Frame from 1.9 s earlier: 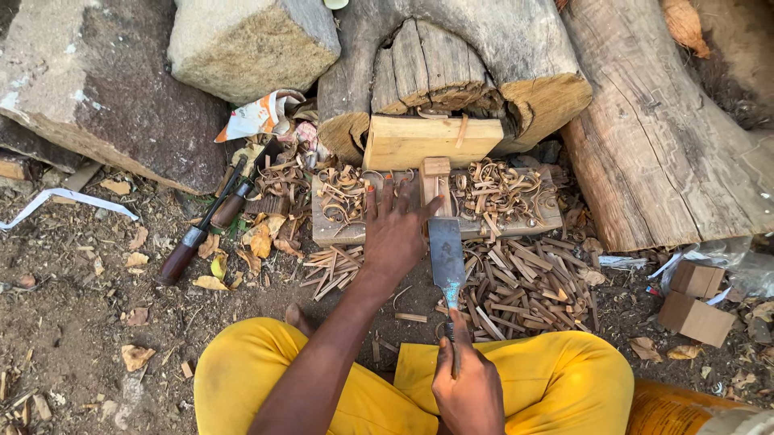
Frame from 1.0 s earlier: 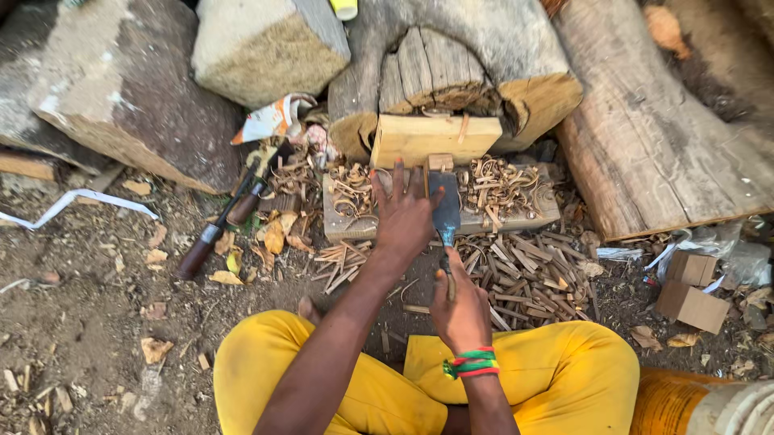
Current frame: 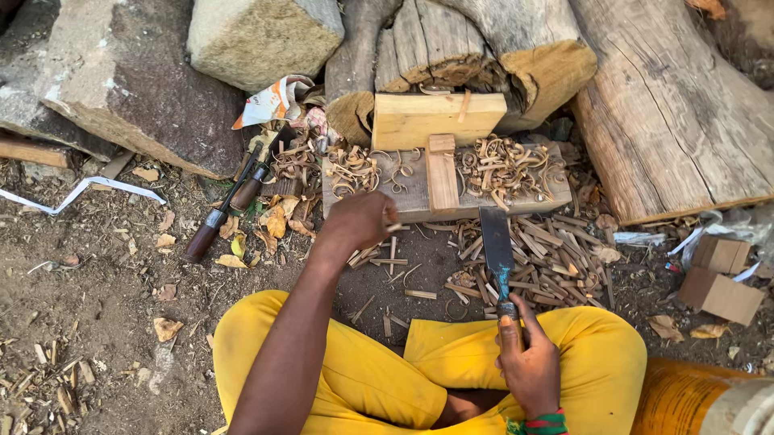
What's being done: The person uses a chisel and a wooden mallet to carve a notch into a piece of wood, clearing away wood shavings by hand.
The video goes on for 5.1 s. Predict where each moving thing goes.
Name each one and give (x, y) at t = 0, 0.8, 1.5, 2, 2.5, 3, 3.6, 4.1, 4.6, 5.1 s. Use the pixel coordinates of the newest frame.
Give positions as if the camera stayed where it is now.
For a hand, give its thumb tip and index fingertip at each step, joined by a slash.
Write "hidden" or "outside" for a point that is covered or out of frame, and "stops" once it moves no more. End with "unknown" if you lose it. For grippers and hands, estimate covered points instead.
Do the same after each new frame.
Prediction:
wide chisel with wooden handle: (502, 280) (625, 307) (611, 308) (612, 304) (614, 303) (618, 311) (611, 305) (607, 296) stops
small thin wooden strip: hidden hidden hidden (453, 259) (448, 196) (434, 173) (485, 168) (467, 170) (451, 173) (435, 176)
left hand: (383, 237)/(390, 226) (487, 274)/(489, 266) (502, 276)/(514, 268) (452, 255)/(462, 238) (449, 206)/(455, 188) (434, 178)/(433, 157) (476, 182)/(478, 162) (427, 187)/(443, 178) (438, 192)/(447, 182) (432, 182)/(440, 171)
right hand: (502, 319)/(509, 297) (599, 347)/(610, 323) (589, 349)/(604, 324) (592, 346)/(606, 322) (595, 342)/(611, 324) (603, 355)/(616, 333) (597, 344)/(611, 326) (590, 334)/(601, 318) (587, 336)/(600, 319) (585, 339)/(599, 320)

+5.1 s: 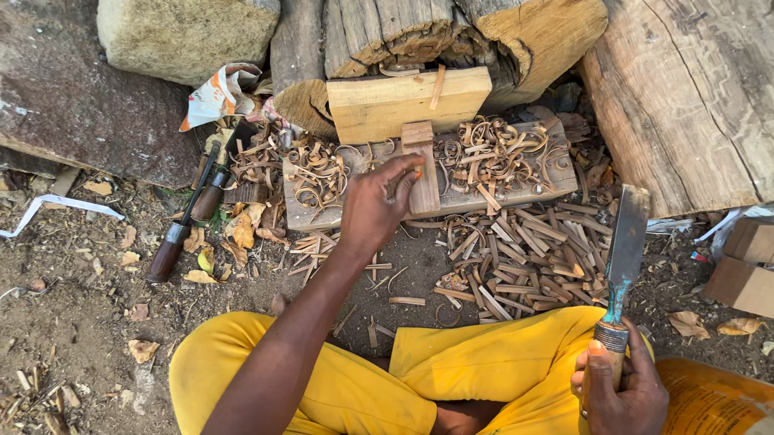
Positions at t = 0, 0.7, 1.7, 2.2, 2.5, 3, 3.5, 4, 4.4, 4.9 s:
wide chisel with wooden handle: (617, 296) (618, 297) (616, 297) (496, 279) (455, 270) stops
small thin wooden strip: (417, 169) (419, 174) (420, 159) (424, 156) stops
left hand: (415, 177)/(423, 163) (412, 167)/(417, 150) (405, 183)/(419, 175) (399, 187)/(425, 164) (405, 189)/(427, 163) (416, 198)/(427, 163) stops
right hand: (596, 347)/(613, 323) (597, 346)/(616, 321) (596, 345)/(614, 321) (482, 342)/(511, 298) (451, 329)/(472, 284) (448, 320)/(466, 280) stops

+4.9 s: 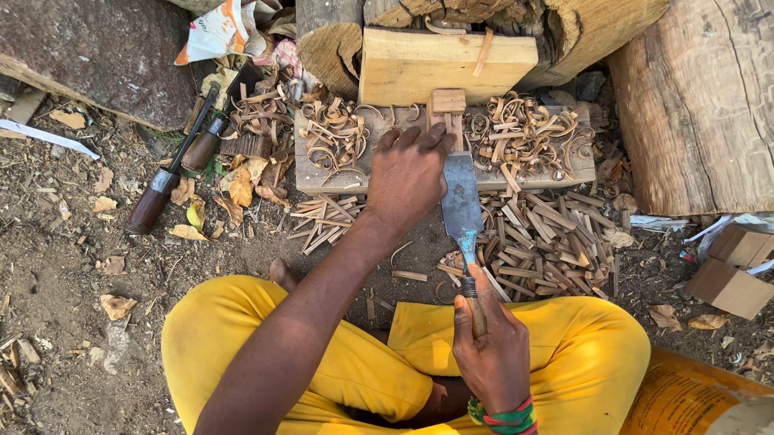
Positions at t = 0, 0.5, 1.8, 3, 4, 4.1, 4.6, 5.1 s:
wide chisel with wooden handle: (467, 245) (467, 244) (494, 252) (475, 252) stops
small thin wooden strip: (449, 129) (448, 129) (451, 127) (443, 124) (430, 111) (428, 106) (445, 128) (443, 128)
left hand: (426, 172)/(445, 138) (427, 172)/(445, 138) (433, 150)/(447, 129) (434, 130)/(445, 126) (434, 133)/(440, 126) (437, 136)/(438, 125) (425, 152)/(443, 124) (419, 160)/(441, 134)
right hand: (458, 301)/(473, 264) (456, 299)/(470, 263) (480, 302)/(499, 269) (462, 304)/(479, 273) stops

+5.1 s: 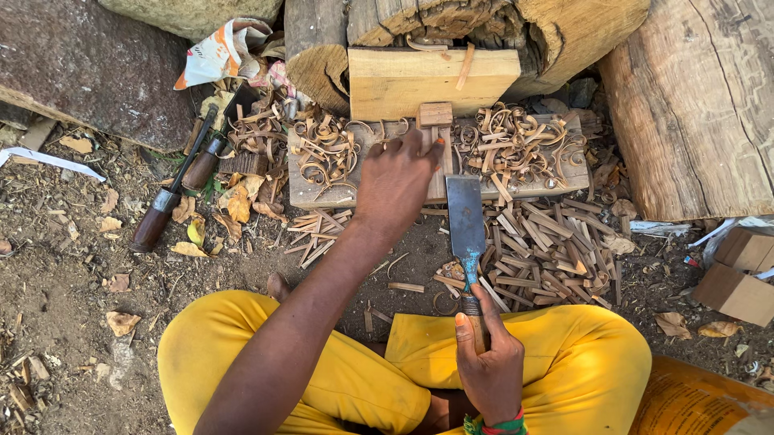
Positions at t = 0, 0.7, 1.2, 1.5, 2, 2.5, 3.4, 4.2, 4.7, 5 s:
wide chisel with wooden handle: (469, 265) (465, 260) (462, 255) (463, 256) (461, 255) (464, 256) (506, 245) (482, 259) (484, 261) (468, 266)
left hand: (413, 172)/(435, 146) (416, 177)/(441, 153) (429, 183)/(444, 154) (419, 181)/(442, 150) (418, 181)/(442, 149) (446, 235)/(447, 205) (419, 180)/(443, 148) (422, 179)/(442, 159) (417, 175)/(438, 160) (409, 175)/(444, 140)
right hand: (458, 316)/(477, 282) (456, 317)/(474, 280) (453, 310)/(471, 273) (454, 310)/(472, 274) (455, 312)/(471, 271) (455, 316)/(469, 271) (486, 299)/(504, 265) (470, 312)/(485, 282) (471, 313)/(487, 282) (461, 318)/(481, 285)

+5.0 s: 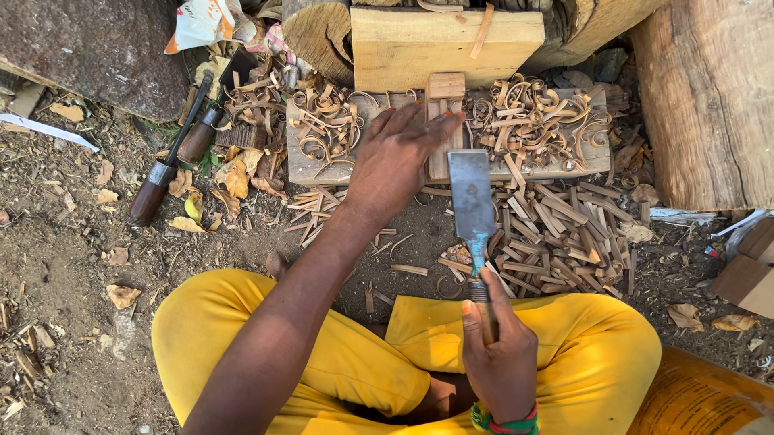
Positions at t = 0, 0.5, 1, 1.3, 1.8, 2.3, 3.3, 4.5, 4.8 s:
wide chisel with wooden handle: (476, 249) (465, 239) (463, 240) (463, 239) (469, 237) (461, 222) (488, 245) (476, 241) (470, 237)
left hand: (418, 151)/(456, 113) (450, 160)/(453, 104) (421, 160)/(453, 106) (423, 160)/(452, 105) (439, 187)/(462, 147) (455, 190)/(464, 144) (426, 160)/(450, 135) (410, 147)/(449, 122) (418, 148)/(448, 120)
right hand: (466, 303)/(489, 269) (455, 297)/(473, 261) (455, 297)/(473, 262) (455, 295)/(473, 259) (461, 292)/(474, 254) (452, 274)/(466, 226) (475, 297)/(492, 267) (466, 296)/(483, 264) (461, 291)/(474, 252)

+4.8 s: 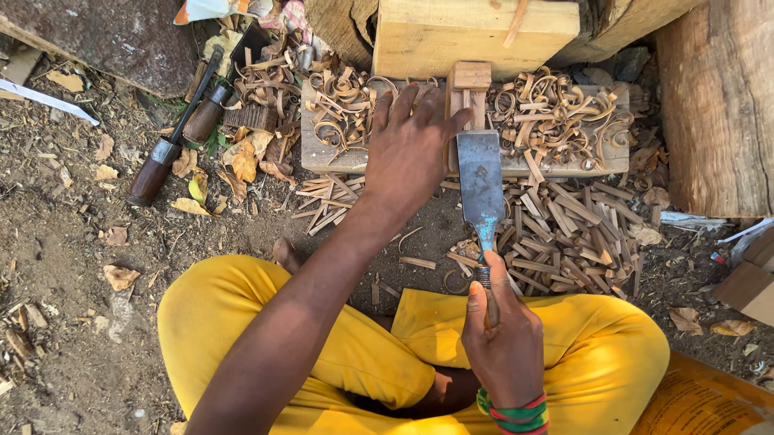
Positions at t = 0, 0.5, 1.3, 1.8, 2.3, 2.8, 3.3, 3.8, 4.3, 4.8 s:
wide chisel with wooden handle: (485, 232) (485, 213) (516, 210) (483, 222) (475, 194) (512, 225) (483, 249) (479, 246) (472, 239) (467, 236)
left hand: (434, 139)/(466, 112) (446, 168)/(466, 139) (423, 140)/(453, 92) (439, 165)/(461, 135) (436, 149)/(452, 107) (445, 142)/(473, 115) (437, 138)/(459, 116) (424, 134)/(459, 118) (432, 154)/(465, 120) (431, 149)/(464, 120)
right hand: (474, 286)/(489, 247) (473, 273)/(492, 227) (500, 261)/(522, 224) (473, 278)/(490, 237) (463, 249)/(478, 210) (495, 275)/(511, 242) (472, 304)/(494, 267) (465, 305)/(487, 263) (458, 298)/(479, 260) (452, 296)/(475, 254)

